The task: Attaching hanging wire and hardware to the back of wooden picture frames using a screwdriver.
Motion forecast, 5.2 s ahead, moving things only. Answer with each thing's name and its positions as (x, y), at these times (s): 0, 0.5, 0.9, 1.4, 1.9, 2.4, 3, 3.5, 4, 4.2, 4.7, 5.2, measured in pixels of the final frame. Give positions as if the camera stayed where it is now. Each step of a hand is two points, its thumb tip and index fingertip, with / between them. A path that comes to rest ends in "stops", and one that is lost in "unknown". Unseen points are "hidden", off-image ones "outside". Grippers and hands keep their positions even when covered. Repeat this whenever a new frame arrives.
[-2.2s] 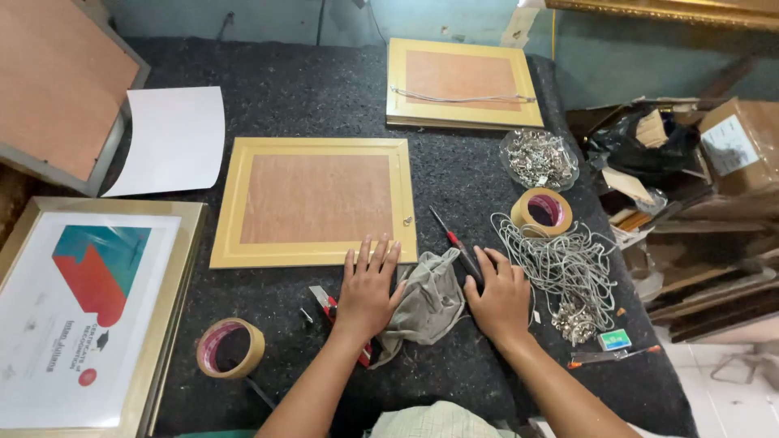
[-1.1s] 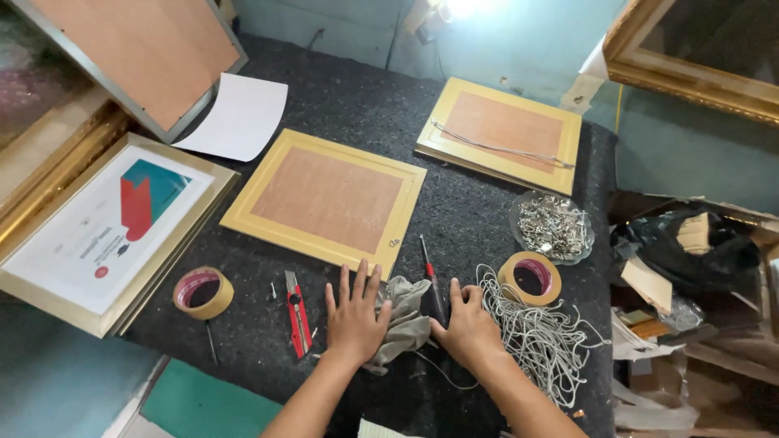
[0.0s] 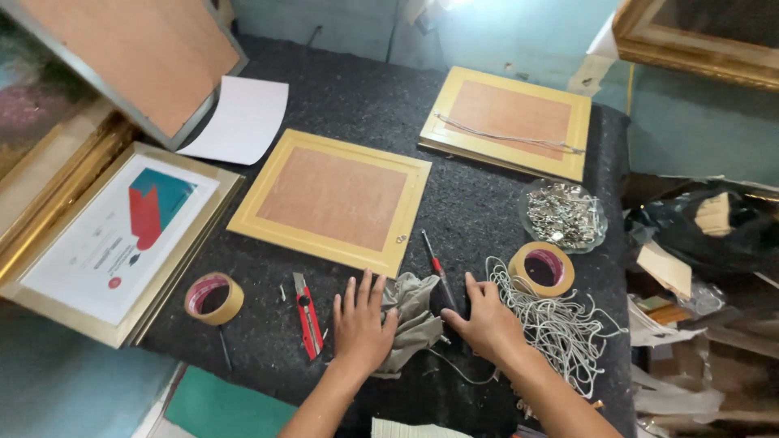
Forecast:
left hand: (395, 311)/(383, 275) (400, 281)/(379, 235) (491, 349)/(485, 287) (479, 318)/(460, 260) (512, 293)/(489, 249) (531, 262)/(507, 230) (524, 221)/(531, 203) (522, 217)/(523, 202) (523, 216)/(526, 209) (523, 213)/(522, 212) stops
right hand: (443, 308)/(470, 274) (587, 323)/(615, 309) (531, 361)/(554, 343) (608, 371)/(624, 355) (604, 288)/(601, 277) (549, 216)/(541, 198) (536, 220)/(527, 201) (534, 219)/(528, 198) (534, 224)/(527, 203) (540, 215)/(531, 198) (535, 222)/(530, 202) (538, 215)/(536, 204)

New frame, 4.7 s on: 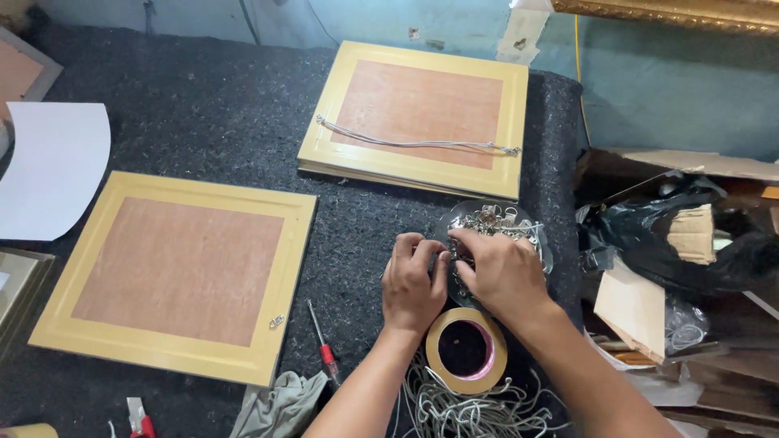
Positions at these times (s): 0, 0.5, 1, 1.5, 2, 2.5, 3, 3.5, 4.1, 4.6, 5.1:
small metal ring hanger with screw: (457, 253) (462, 251) (468, 312) (269, 425) outside outside outside outside outside outside outside
left hand: (444, 255)/(440, 255) (439, 251)/(436, 253) (403, 256)/(406, 264) (259, 416)/(267, 418) outside outside outside outside outside outside outside
right hand: (462, 263)/(454, 235) (461, 261)/(457, 245) (469, 309)/(479, 289) outside/(295, 406) outside outside outside outside outside outside outside

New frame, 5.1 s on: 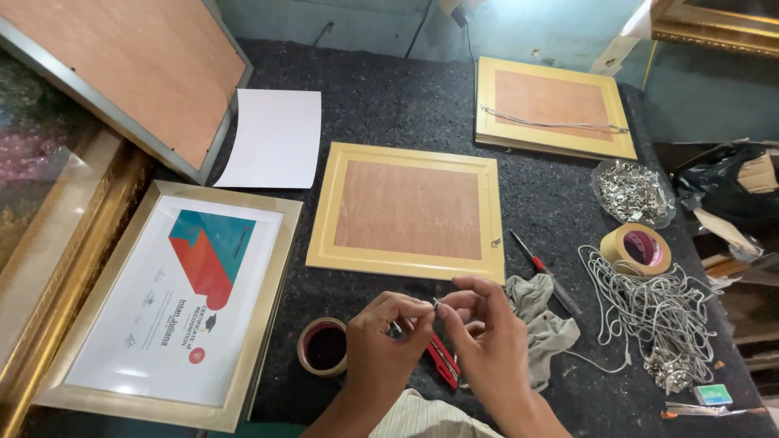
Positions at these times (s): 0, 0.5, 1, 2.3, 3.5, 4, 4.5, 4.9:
yellow picture frame with plywood back: (408, 211) (408, 211) (414, 211) (466, 216) stops
red and black screwdriver: (540, 266) (540, 266) (540, 266) (555, 267) (407, 267) (405, 268) (411, 266) (412, 251)
small metal ring hanger with screw: (435, 303) (424, 294) (352, 262) (377, 233) stops
left hand: (431, 313)/(432, 315) (417, 302)/(417, 302) (349, 269)/(348, 265) (376, 237)/(370, 233) (385, 239)/(385, 231) stops
right hand: (444, 308)/(455, 286) (447, 292)/(435, 280) (499, 283)/(508, 269) (550, 275)/(553, 260) (408, 288)/(403, 257) (403, 283)/(403, 264) (414, 282)/(421, 263) (425, 275)/(420, 250)

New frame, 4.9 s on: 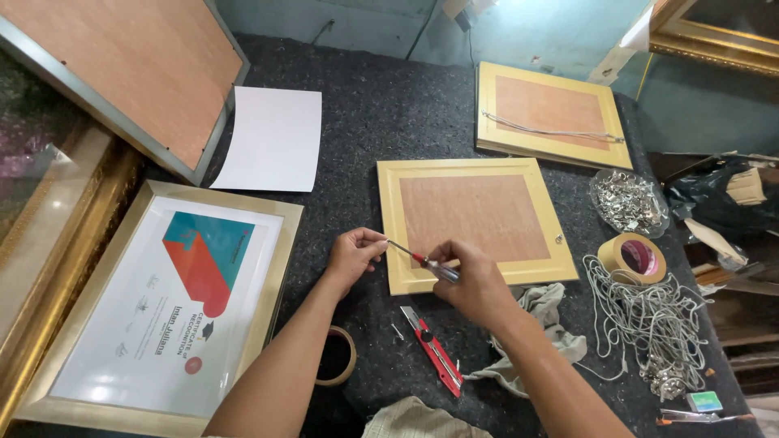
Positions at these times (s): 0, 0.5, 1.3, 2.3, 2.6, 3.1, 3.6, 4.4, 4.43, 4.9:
red and black screwdriver: (422, 260) (405, 230) (398, 223) (405, 229) stops
left hand: (388, 247)/(386, 238) (386, 247)/(387, 240) (387, 249)/(387, 242) (380, 264)/(388, 239) (382, 266)/(389, 246) (398, 255)/(380, 222) stops
right hand: (435, 284)/(429, 259) (415, 226)/(400, 213) (403, 215)/(393, 218) (421, 222)/(414, 221) (404, 210)/(424, 219) (415, 225)/(410, 224) (432, 227)/(418, 217) (426, 226)/(405, 233) (420, 223)/(407, 228) (441, 223)/(414, 222)

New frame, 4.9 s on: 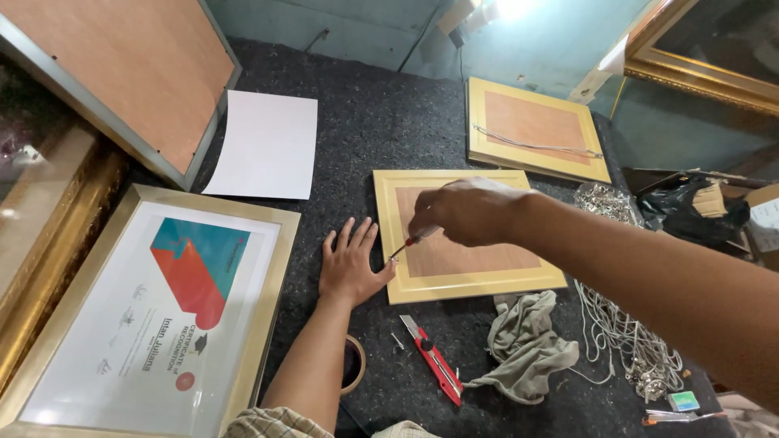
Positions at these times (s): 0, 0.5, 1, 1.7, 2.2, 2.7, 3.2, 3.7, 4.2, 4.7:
right hand: (444, 231)/(416, 229) (416, 213)/(430, 231) (412, 232)/(411, 230) (427, 228)/(418, 232) (415, 220)/(424, 211) (389, 214)/(410, 220) (423, 226)/(416, 229) (401, 227)/(398, 213) (396, 213)/(406, 217) (422, 226)/(419, 228)

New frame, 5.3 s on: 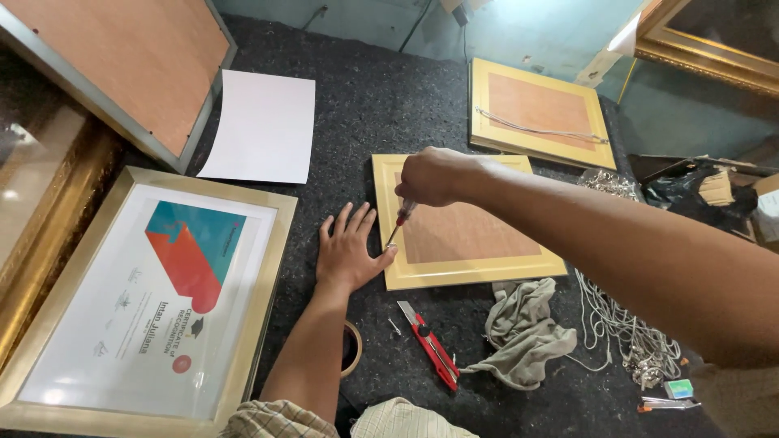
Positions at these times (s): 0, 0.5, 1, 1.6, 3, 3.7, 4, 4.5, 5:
left hand: (392, 251)/(374, 212) (392, 246)/(372, 212) (428, 295)/(389, 252) (418, 300)/(392, 242) (414, 306)/(390, 246) stops
right hand: (399, 190)/(416, 200) (418, 191)/(436, 201) (400, 217)/(429, 205) (417, 211)/(439, 207) (415, 212)/(432, 209) (412, 204)/(439, 209) (418, 216)/(412, 208) (412, 201)/(433, 204) (396, 195)/(427, 201)

